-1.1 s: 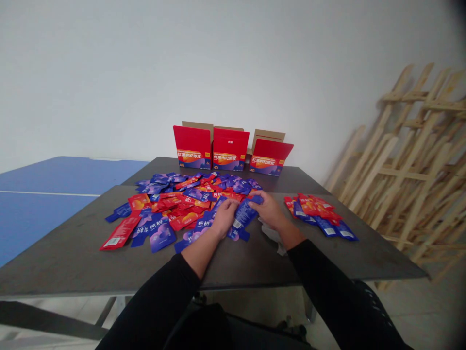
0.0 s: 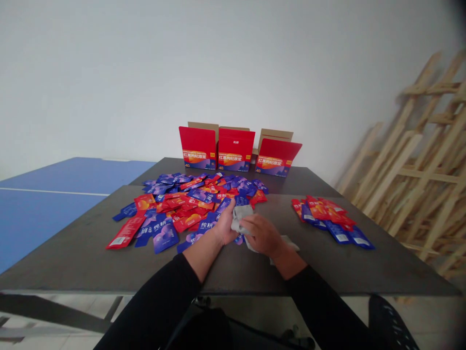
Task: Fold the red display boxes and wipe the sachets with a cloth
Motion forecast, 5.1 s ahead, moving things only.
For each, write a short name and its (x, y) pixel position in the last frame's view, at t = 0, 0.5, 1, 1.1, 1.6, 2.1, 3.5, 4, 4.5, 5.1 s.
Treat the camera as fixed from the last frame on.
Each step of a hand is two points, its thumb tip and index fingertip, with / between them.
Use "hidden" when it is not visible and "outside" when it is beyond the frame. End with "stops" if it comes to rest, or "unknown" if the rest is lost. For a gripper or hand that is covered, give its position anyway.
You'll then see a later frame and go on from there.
grey cloth: (246, 222) (260, 228) (270, 225) (270, 225) (252, 225) (257, 226) (269, 241) stops
blue sachet: (241, 204) (249, 228) (243, 215) (239, 213) (237, 217) (244, 229) (263, 203) (292, 203) (319, 204) (326, 210)
left hand: (236, 199)/(250, 209) (251, 210)/(261, 219) (240, 204)/(252, 208) (239, 204)/(247, 206) (236, 201)/(244, 208) (248, 208)/(258, 218) (248, 204)/(254, 205) (255, 212)/(258, 209) (253, 213)/(256, 210) (240, 208)/(242, 206)
right hand: (246, 232)/(237, 225) (256, 218)/(252, 210) (272, 207)/(271, 203) (270, 207)/(269, 203) (250, 229)/(247, 220) (247, 227)/(243, 219) (275, 205)/(273, 210) unknown

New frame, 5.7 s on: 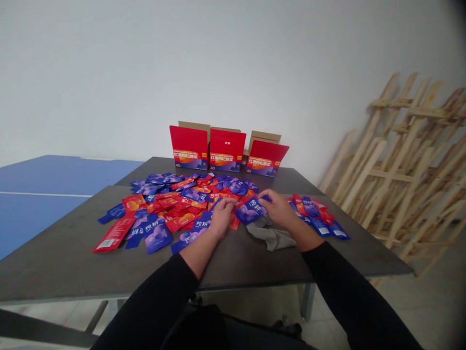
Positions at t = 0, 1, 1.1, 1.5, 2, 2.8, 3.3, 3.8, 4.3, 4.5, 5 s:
grey cloth: (269, 234) (264, 216) (263, 213) (240, 224) (254, 218) (246, 222) (261, 215) (260, 216) (244, 224) (249, 220) (261, 217)
blue sachet: (251, 209) (233, 211) (233, 210) (237, 207) (240, 227) (234, 212) (242, 224) (234, 209) (236, 216) (239, 223) (238, 222)
left hand: (235, 203)/(237, 203) (227, 196)/(241, 200) (227, 196)/(240, 201) (232, 201)/(244, 210) (245, 209)/(252, 215) (234, 203)/(239, 207) (243, 212)/(250, 216) (235, 207)/(235, 203) (233, 200)/(246, 209) (239, 205)/(250, 216) (238, 204)/(248, 213)
right hand: (260, 201)/(258, 200) (259, 212)/(258, 204) (258, 212)/(257, 202) (233, 234)/(225, 228) (247, 216)/(244, 205) (241, 227)/(234, 220) (257, 210)/(254, 202) (257, 208)/(256, 202) (239, 231)/(233, 224) (245, 221)/(240, 212) (258, 207)/(257, 200)

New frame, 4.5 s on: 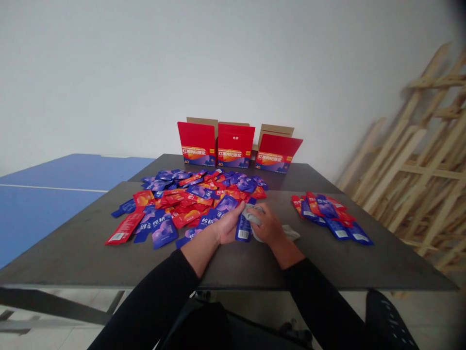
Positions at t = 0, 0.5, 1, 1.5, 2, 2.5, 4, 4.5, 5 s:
grey cloth: (254, 220) (267, 217) (244, 227) (261, 221) (258, 234) (260, 237) stops
blue sachet: (244, 223) (243, 221) (237, 219) (243, 224) (236, 205) (249, 195) (339, 207) stops
left hand: (245, 203)/(257, 215) (244, 202)/(255, 212) (242, 204)/(248, 217) (251, 214)/(254, 221) (230, 195)/(244, 194) (231, 193)/(245, 196) (222, 196)/(225, 202) unknown
right hand: (251, 220)/(246, 211) (266, 206)/(264, 198) (240, 231)/(233, 223) (262, 207)/(261, 201) (255, 213)/(251, 219) (261, 205)/(260, 214) (256, 218)/(256, 219) unknown

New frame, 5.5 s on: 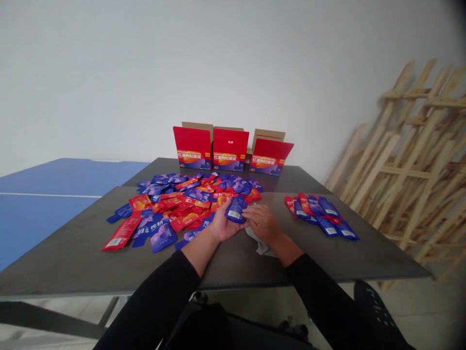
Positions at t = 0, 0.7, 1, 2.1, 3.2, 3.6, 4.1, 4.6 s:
grey cloth: (259, 239) (254, 222) (242, 227) (260, 227) (257, 228) (260, 228) (246, 233) (257, 232)
blue sachet: (237, 209) (233, 208) (243, 207) (237, 209) (241, 232) (235, 217) (235, 229) (237, 224)
left hand: (230, 199)/(244, 203) (226, 196)/(240, 200) (238, 202)/(253, 210) (234, 203)/(237, 201) (249, 209)/(256, 220) (235, 200)/(245, 207) (238, 204)/(246, 217) (243, 205)/(250, 213)
right hand: (250, 217)/(242, 216) (256, 218)/(252, 206) (238, 234)/(231, 225) (262, 208)/(262, 199) (256, 211)/(254, 202) (260, 210)/(259, 201) (240, 230)/(235, 222) (256, 211)/(255, 204)

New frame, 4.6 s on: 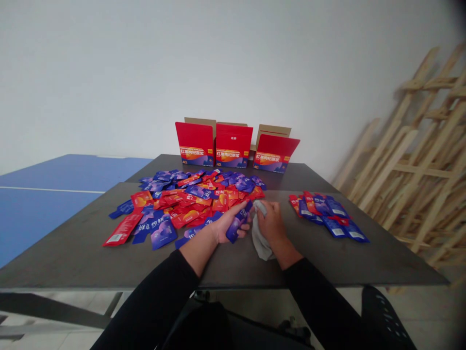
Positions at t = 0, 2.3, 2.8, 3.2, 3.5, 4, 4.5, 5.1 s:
grey cloth: (260, 230) (263, 219) (263, 219) (261, 230) (262, 228) (244, 231) (256, 225) (261, 226)
blue sachet: (239, 223) (326, 203) stops
red sachet: hidden (236, 218) (248, 208) (238, 209) (236, 208) (243, 204) (243, 219) (241, 211)
left hand: (245, 203)/(252, 212) (222, 197)/(219, 204) unknown
right hand: (258, 210)/(257, 202) (232, 223)/(240, 214) (249, 206)/(248, 211) (255, 212)/(261, 201) (263, 213)/(262, 201) (239, 232)/(233, 220) (251, 215)/(250, 203) (258, 211)/(259, 202)

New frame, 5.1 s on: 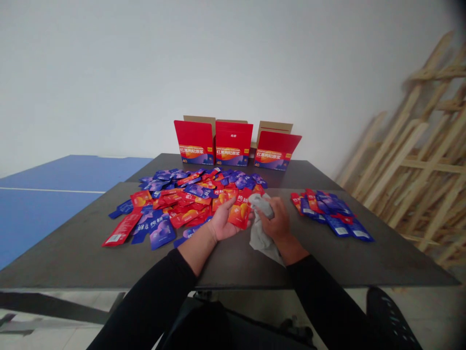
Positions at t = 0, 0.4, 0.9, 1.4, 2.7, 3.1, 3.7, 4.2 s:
grey cloth: (261, 226) (248, 227) (262, 227) (260, 227) (251, 224) (255, 225) (263, 230) (261, 241)
red sachet: (241, 210) (236, 223) (242, 217) (236, 202) (240, 204) (243, 222) (246, 214) (244, 207)
left hand: (237, 197)/(251, 204) (242, 202)/(249, 213) (246, 207)/(252, 216) (238, 198)/(236, 194) (235, 195)/(250, 202) (242, 199)/(257, 213) (250, 210)/(255, 210) (240, 196)/(250, 197)
right hand: (258, 210)/(260, 200) (243, 226)/(239, 214) (260, 204)/(263, 198) (258, 211)/(261, 203) (248, 222)/(245, 212) (252, 212)/(252, 204) (262, 203)/(265, 201) (252, 212)/(251, 219)

